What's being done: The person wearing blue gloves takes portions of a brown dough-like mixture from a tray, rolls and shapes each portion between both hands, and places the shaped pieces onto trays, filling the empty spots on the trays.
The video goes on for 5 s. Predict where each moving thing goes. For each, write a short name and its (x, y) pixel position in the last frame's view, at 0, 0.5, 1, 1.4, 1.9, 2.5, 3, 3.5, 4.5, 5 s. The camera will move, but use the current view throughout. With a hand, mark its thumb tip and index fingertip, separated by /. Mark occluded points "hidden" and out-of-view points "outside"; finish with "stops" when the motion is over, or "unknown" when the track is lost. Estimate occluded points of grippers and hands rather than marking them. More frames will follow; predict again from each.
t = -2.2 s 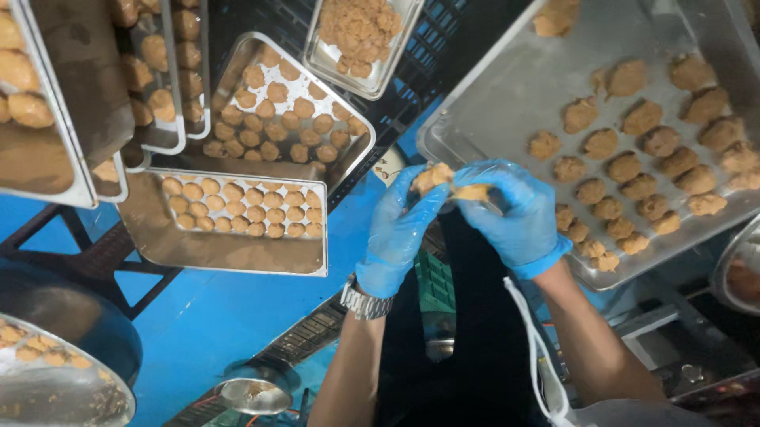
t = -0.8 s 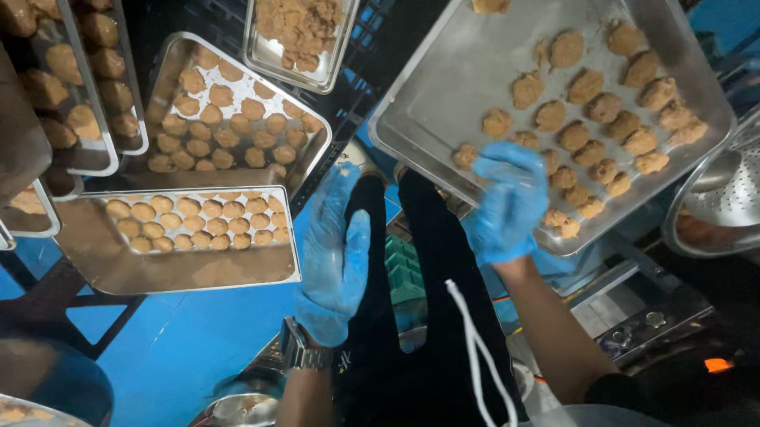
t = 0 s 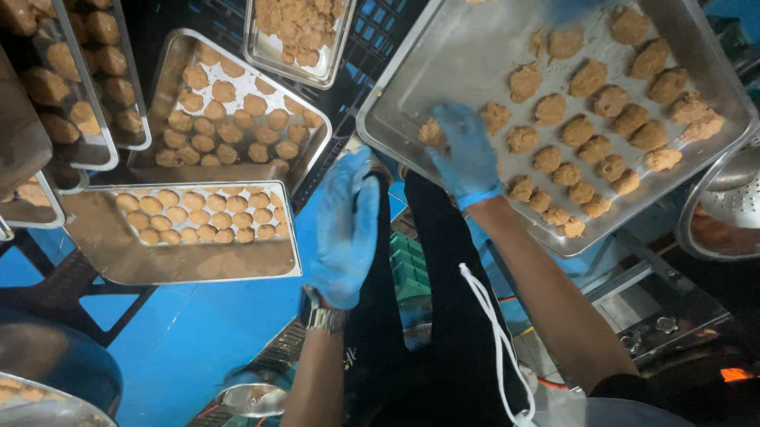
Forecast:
brown dough ball: outside outside outside (441, 67) (400, 167) (328, 179) (244, 195) (344, 186) (448, 105) (461, 88)
left hand: (373, 185)/(362, 152) (450, 140)/(443, 117) (435, 138)/(422, 114) (451, 126)/(454, 103) (414, 172)/(419, 150) (345, 178)/(347, 158) (218, 198)/(237, 174) (333, 222)/(304, 172) (386, 203)/(361, 164) (452, 142)/(442, 106)
right hand: (427, 147)/(438, 107) (461, 84)/(493, 38) (469, 4)/outside (460, 156)/(471, 91) (413, 201)/(412, 158) (341, 197)/(336, 166) (285, 130)/(276, 88) (374, 173)/(351, 160) (452, 125)/(442, 94) (462, 117)/(454, 87)

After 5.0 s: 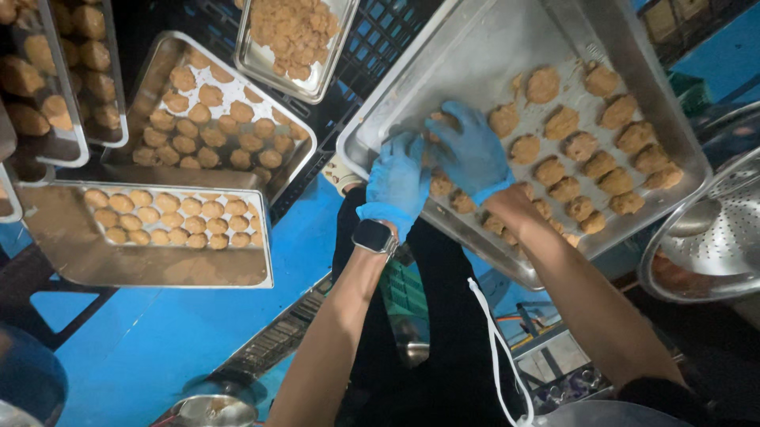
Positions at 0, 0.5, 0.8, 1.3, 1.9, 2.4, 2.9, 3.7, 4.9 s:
brown dough ball: hidden outside outside (410, 160) (363, 187) (325, 197) (295, 182) (485, 95) (485, 95)
left hand: (427, 173)/(419, 138) (429, 170)/(413, 138) (429, 170)/(411, 138) (407, 154)/(417, 134) (369, 208)/(360, 183) (288, 209)/(299, 186) (239, 201)/(258, 180) (342, 244)/(311, 199) (358, 253)/(348, 241)
right hand: (438, 150)/(432, 121) outside outside (414, 200)/(421, 132) (371, 240)/(357, 195) (341, 216)/(338, 186) (282, 146)/(287, 104) (504, 121)/(525, 96) (277, 9)/outside

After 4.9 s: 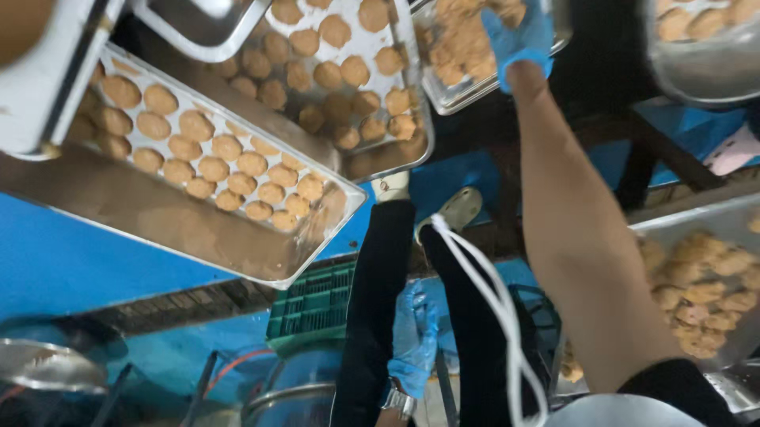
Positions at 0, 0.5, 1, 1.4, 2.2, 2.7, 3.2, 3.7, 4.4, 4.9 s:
brown dough ball: (674, 246) (674, 246) (674, 246) (674, 246) (674, 246) (674, 246) (674, 246) (669, 239) (692, 244) (692, 244)
brown dough ball: hidden hidden hidden outside outside outside (753, 221) (756, 234) stops
brown dough ball: hidden hidden hidden (513, 56) (484, 189) (461, 294) (438, 298) (441, 297) hidden hidden
left hand: (431, 311)/(416, 289) (430, 310)/(414, 287) (419, 310)/(411, 284) (413, 303)/(412, 278) outside (635, 368)/(655, 383) (578, 354)/(591, 371) (587, 352)/(597, 367) outside outside
right hand: (500, 9)/outside (511, 6)/(525, 4) (492, 14)/outside (561, 43)/(581, 22) (691, 362)/(678, 355) outside (723, 235)/(748, 222) (663, 261)/(699, 229) (710, 347)/(667, 319) outside

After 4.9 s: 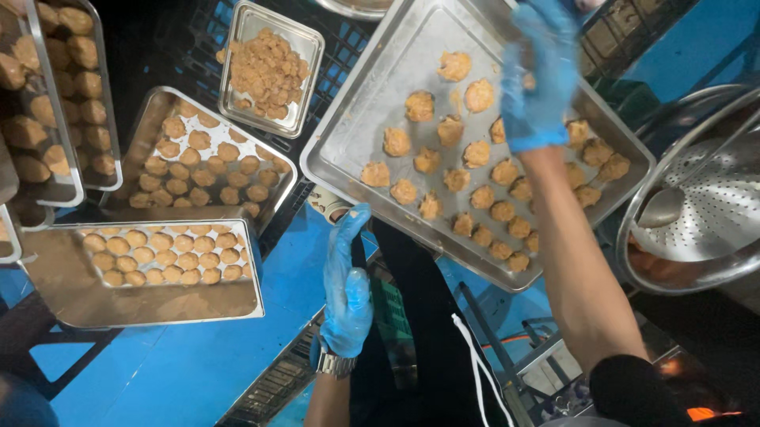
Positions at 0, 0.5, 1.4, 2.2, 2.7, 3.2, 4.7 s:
brown dough ball: (455, 65) (455, 65) (455, 65) (455, 65) (455, 65) (455, 65) (440, 72)
brown dough ball: hidden (498, 38) (498, 38) (507, 62) (508, 53) stops
left hand: (358, 270)/(361, 214) (332, 272)/(337, 245) (315, 271)/(324, 254) (313, 274)/(325, 258) (321, 276)/(330, 259) (327, 279)/(340, 266) (323, 278)/(332, 262)
right hand: (527, 54)/(533, 24) (496, 83)/(525, 53) (496, 62)/(515, 27) (523, 70)/(500, 51) (512, 51)/(521, 38) (479, 34)/(482, 18) (451, 66)/(454, 60)

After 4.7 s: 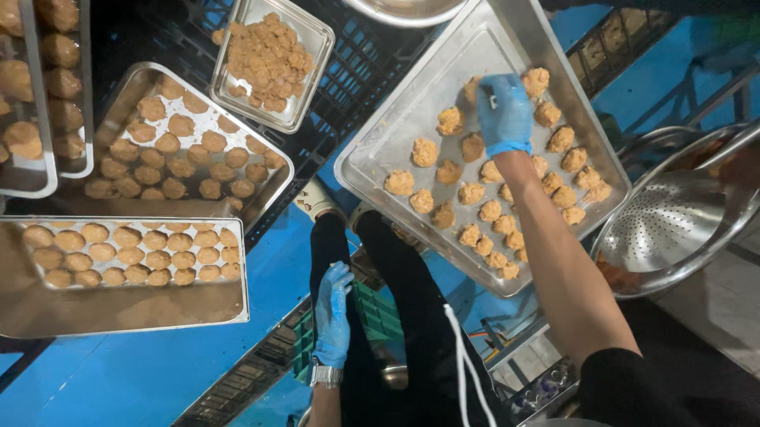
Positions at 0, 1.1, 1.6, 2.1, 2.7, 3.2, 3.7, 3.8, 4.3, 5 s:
brown dough ball: hidden hidden (303, 65) (291, 80) (328, 258) (402, 234) (473, 211) (480, 185) (517, 57) (517, 57)
left hand: (340, 286)/(345, 269) (315, 282)/(332, 266) (315, 284)/(336, 265) (312, 287)/(332, 265) (276, 240)/(307, 233) (338, 289)/(385, 246) (508, 295)/(483, 249) (494, 284)/(468, 238) (428, 267)/(411, 237) (421, 265)/(401, 236)
right hand: (484, 86)/(488, 81) (242, 68)/(257, 41) (265, 57)/(277, 45) (283, 52)/(266, 52) (405, 282)/(391, 245) (412, 310)/(394, 284) (504, 193)/(473, 195) (559, 164)/(531, 170) (570, 89)/(593, 69) (507, 63)/(524, 24)

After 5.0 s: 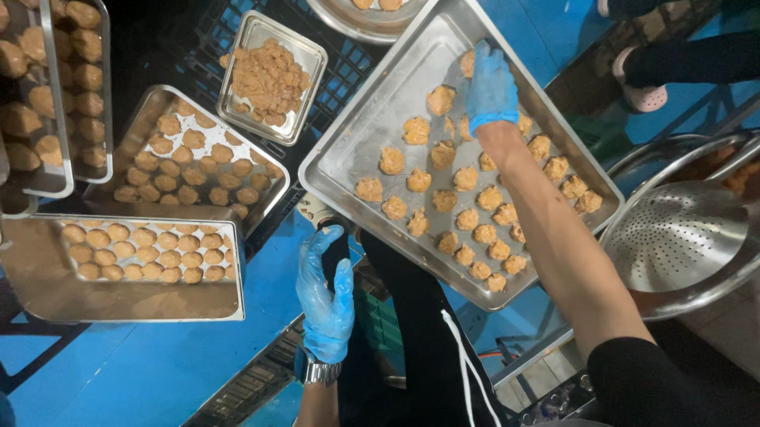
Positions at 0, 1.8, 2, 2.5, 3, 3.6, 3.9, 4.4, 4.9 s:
brown dough ball: (441, 100) (441, 100) (434, 101) (402, 102) hidden hidden hidden hidden hidden
left hand: (349, 260)/(336, 233) (430, 78)/(430, 62) (303, 215)/(306, 199) (361, 291)/(359, 277) (360, 283)/(367, 272) (321, 279)/(314, 281) (330, 285)/(330, 271) (355, 287)/(358, 275) (359, 288)/(362, 281)
right hand: (470, 73)/(480, 35) (479, 83)/(485, 79) (437, 107)/(434, 88) (233, 85)/(220, 68) (241, 89)/(229, 76) (245, 89)/(232, 72) (255, 86)/(248, 69) (275, 86)/(271, 69) (257, 66)/(257, 63)

